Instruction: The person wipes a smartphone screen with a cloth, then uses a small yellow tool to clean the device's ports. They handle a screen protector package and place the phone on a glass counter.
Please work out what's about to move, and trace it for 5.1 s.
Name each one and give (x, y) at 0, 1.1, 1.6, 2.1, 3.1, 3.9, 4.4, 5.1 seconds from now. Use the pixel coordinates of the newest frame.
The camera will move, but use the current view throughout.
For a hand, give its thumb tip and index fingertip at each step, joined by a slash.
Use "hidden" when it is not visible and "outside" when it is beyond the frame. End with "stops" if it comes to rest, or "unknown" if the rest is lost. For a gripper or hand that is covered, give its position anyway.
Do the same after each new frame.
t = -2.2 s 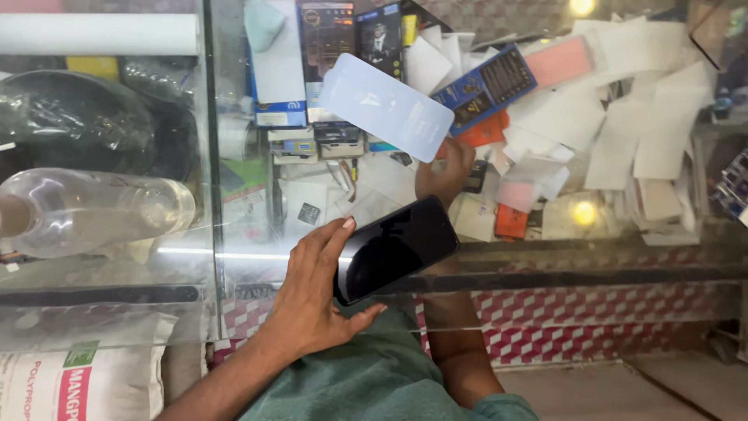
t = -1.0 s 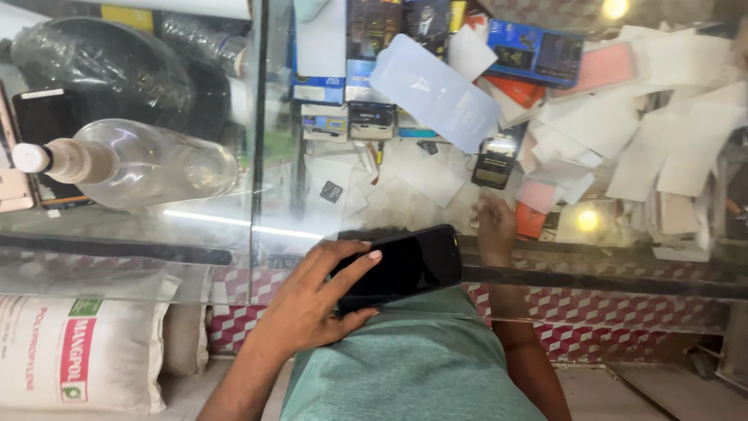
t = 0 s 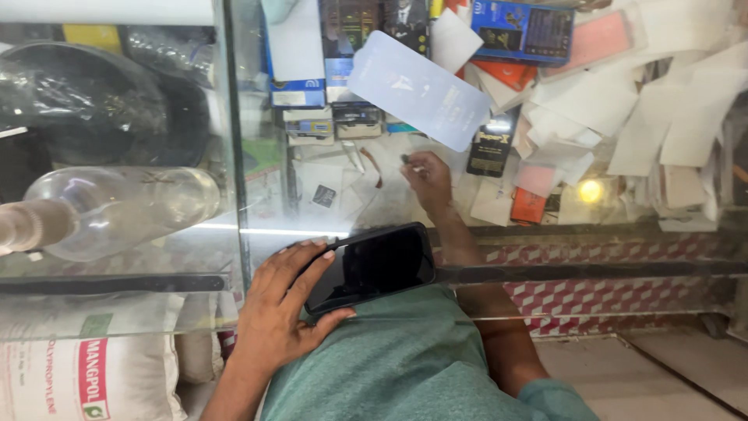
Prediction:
black smartphone: (368, 268) (388, 274) stops
black phone case: (368, 270) (388, 276) stops
small yellow tool with black tip: (413, 166) (507, 293) (497, 275) (471, 273) (448, 243) (435, 241) (405, 199) (419, 211)
small black cap: hidden (526, 286) hidden hidden (462, 234) (464, 198) stops
black and gold SuperX screen protector sheet: (493, 140) (493, 140) (493, 140) (493, 140) (493, 140) (493, 140) (493, 140) (507, 288)
left hand: (354, 313)/(330, 254) (487, 317)/(499, 278) (464, 275)/(483, 261) (457, 276)/(466, 262) (435, 239)/(451, 230) (426, 240)/(441, 225) (400, 204)/(404, 188) (410, 219)/(415, 202)
right hand: (403, 169)/(408, 159) (506, 288)/(513, 265) (501, 273)/(512, 256) (482, 274)/(488, 272) (466, 243)/(470, 227) (477, 210)/(480, 194) (520, 248)/(526, 249) (512, 283)/(517, 272)

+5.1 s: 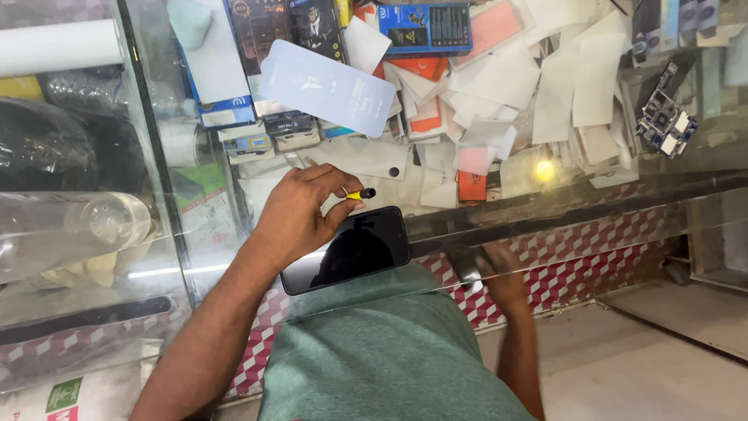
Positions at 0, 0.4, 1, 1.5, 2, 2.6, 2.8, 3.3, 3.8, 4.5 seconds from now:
small yellow tool with black tip: (359, 194) (367, 193) (328, 181) (340, 188) (345, 191) (347, 191) (350, 189) (353, 192) (338, 187) (290, 205)
small black cap: (394, 172) (394, 172) (394, 172) (392, 174) (368, 184) (367, 184) (366, 185) (366, 188) (351, 178) (299, 199)
black and gold SuperX screen protector sheet: (467, 262) (569, 347) (471, 168) stops
left hand: (355, 206)/(357, 190) (363, 205)/(361, 189) (336, 188)/(336, 174) (343, 194)/(347, 178) (344, 197)/(354, 180) (348, 199)/(354, 182) (346, 197)/(353, 181) (343, 204)/(349, 183) (331, 194)/(333, 175) (336, 285)/(318, 215)
right hand: (479, 262)/(482, 251) (590, 340)/(587, 323) (458, 193)/(465, 170) (392, 180)/(390, 163) (373, 188)/(369, 171) (375, 178)/(375, 166) (365, 188)/(371, 176) (354, 203)/(366, 179) (350, 195)/(358, 168) (387, 285)/(384, 196)

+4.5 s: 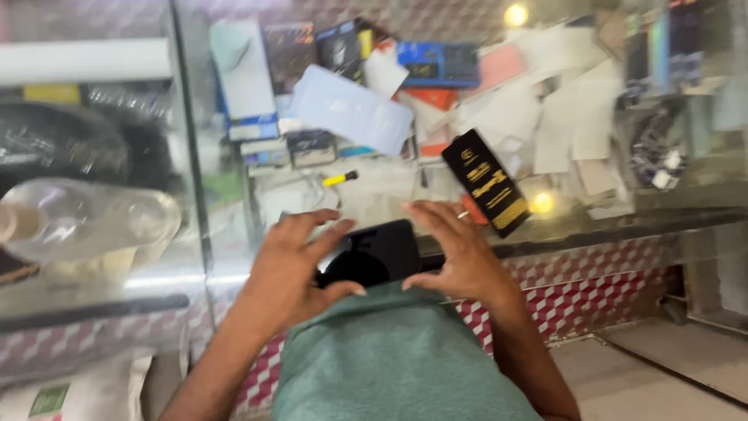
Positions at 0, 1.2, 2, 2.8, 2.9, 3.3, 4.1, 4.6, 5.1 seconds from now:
black smartphone: (365, 257) (384, 159) (422, 182) (429, 203) (430, 202) (434, 217) (292, 152) (380, 244) (383, 226)
black phone case: (365, 260) (388, 159) (426, 185) (435, 204) (437, 204) (447, 220) (436, 210) (408, 230) (408, 230)
left hand: (355, 289)/(344, 221) (425, 174)/(355, 133) (422, 243)/(371, 129) (410, 251)/(399, 153) (411, 254)/(404, 156) (406, 268)/(420, 167) (298, 192)/(320, 114) (372, 289)/(377, 203) (379, 272)/(381, 190)
right hand: (401, 293)/(403, 208) (427, 231)/(426, 191) (439, 240)/(434, 207) (483, 197)/(471, 168) (483, 197)/(471, 169) (486, 188)/(483, 167) (449, 253)/(448, 242) (432, 269)/(435, 266) (478, 224)/(508, 180)

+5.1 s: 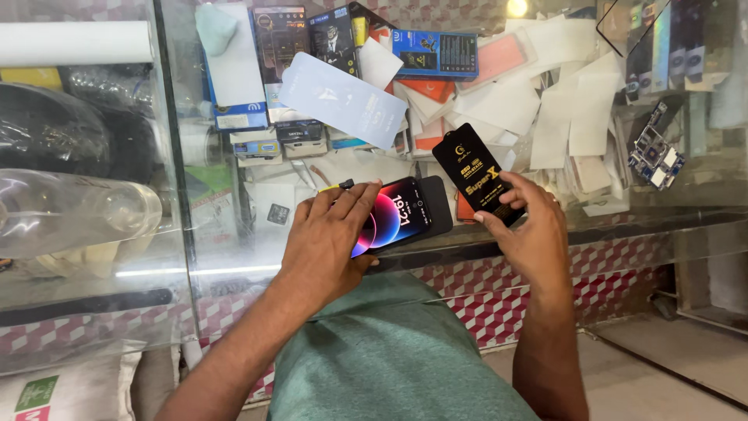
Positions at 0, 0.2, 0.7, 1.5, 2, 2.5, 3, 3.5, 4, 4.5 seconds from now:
black smartphone: (376, 220) (372, 218) (367, 232) stops
small yellow tool with black tip: (335, 188) (335, 188) (340, 189) (339, 139) (395, 152) (381, 120) (382, 118) (380, 115) (375, 108) (379, 134)
small black cap: (349, 182) (349, 182) (351, 185) (339, 125) (395, 139) (378, 104) (380, 102) (378, 100) (371, 93) hidden
black and gold SuperX screen protector sheet: (479, 175) (478, 176) (488, 178) (496, 267) (464, 139) (397, 101) (387, 90) (383, 81) (374, 76) (379, 93)
left hand: (372, 267)/(374, 183) (372, 266)/(374, 183) (326, 198)/(335, 175) (345, 153)/(343, 135) (388, 162)/(402, 144) (378, 126)/(392, 117) (377, 124)/(391, 114) (377, 123)/(391, 109) (370, 117)/(381, 102) (384, 140)/(380, 125)
right hand: (475, 217)/(507, 173) (480, 219)/(521, 175) (500, 224)/(531, 193) (519, 314)/(525, 297) (490, 180)/(488, 168) (431, 149)/(421, 140) (448, 138)/(467, 108) (395, 164)/(425, 88) (464, 125)/(473, 109) (384, 130)/(393, 115)

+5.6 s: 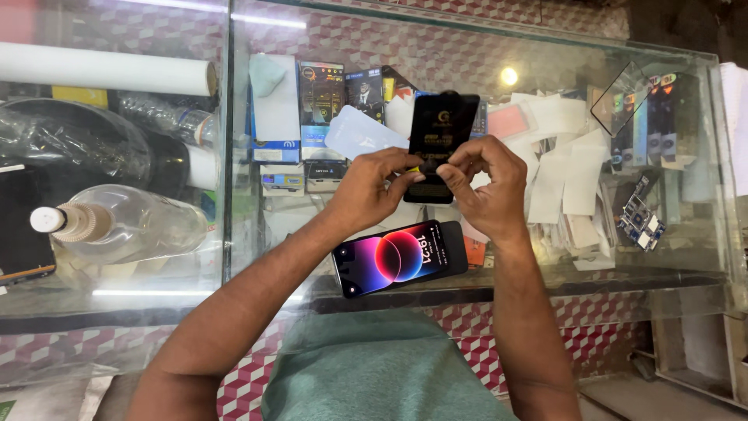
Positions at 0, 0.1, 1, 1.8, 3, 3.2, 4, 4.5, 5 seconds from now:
black and gold SuperX screen protector sheet: (441, 147) (442, 146) (453, 141) (473, 140) (477, 136) stops
right hand: (435, 166)/(450, 157) (429, 171)/(442, 153) (452, 174)/(447, 162) (464, 166)/(464, 167) stops

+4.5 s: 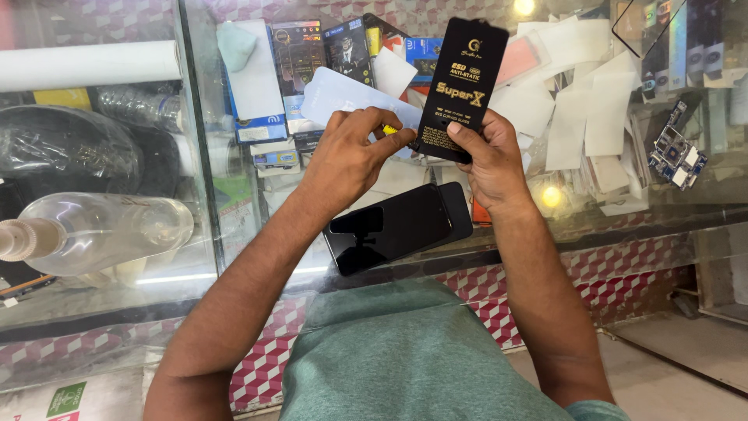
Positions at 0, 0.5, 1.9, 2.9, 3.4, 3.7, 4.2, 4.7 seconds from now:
small yellow tool with black tip: (394, 132) (394, 133) (405, 141) stops
black and gold SuperX screen protector sheet: (460, 91) (464, 87) (473, 88) (484, 78) stops
left hand: (388, 147)/(412, 132) (386, 148)/(412, 132) (407, 150)/(414, 134) stops
right hand: (452, 125)/(452, 125) (453, 124)/(452, 125) (459, 119)/(458, 115) (458, 120)/(461, 118) (461, 118)/(466, 113) (461, 118)/(464, 115) stops

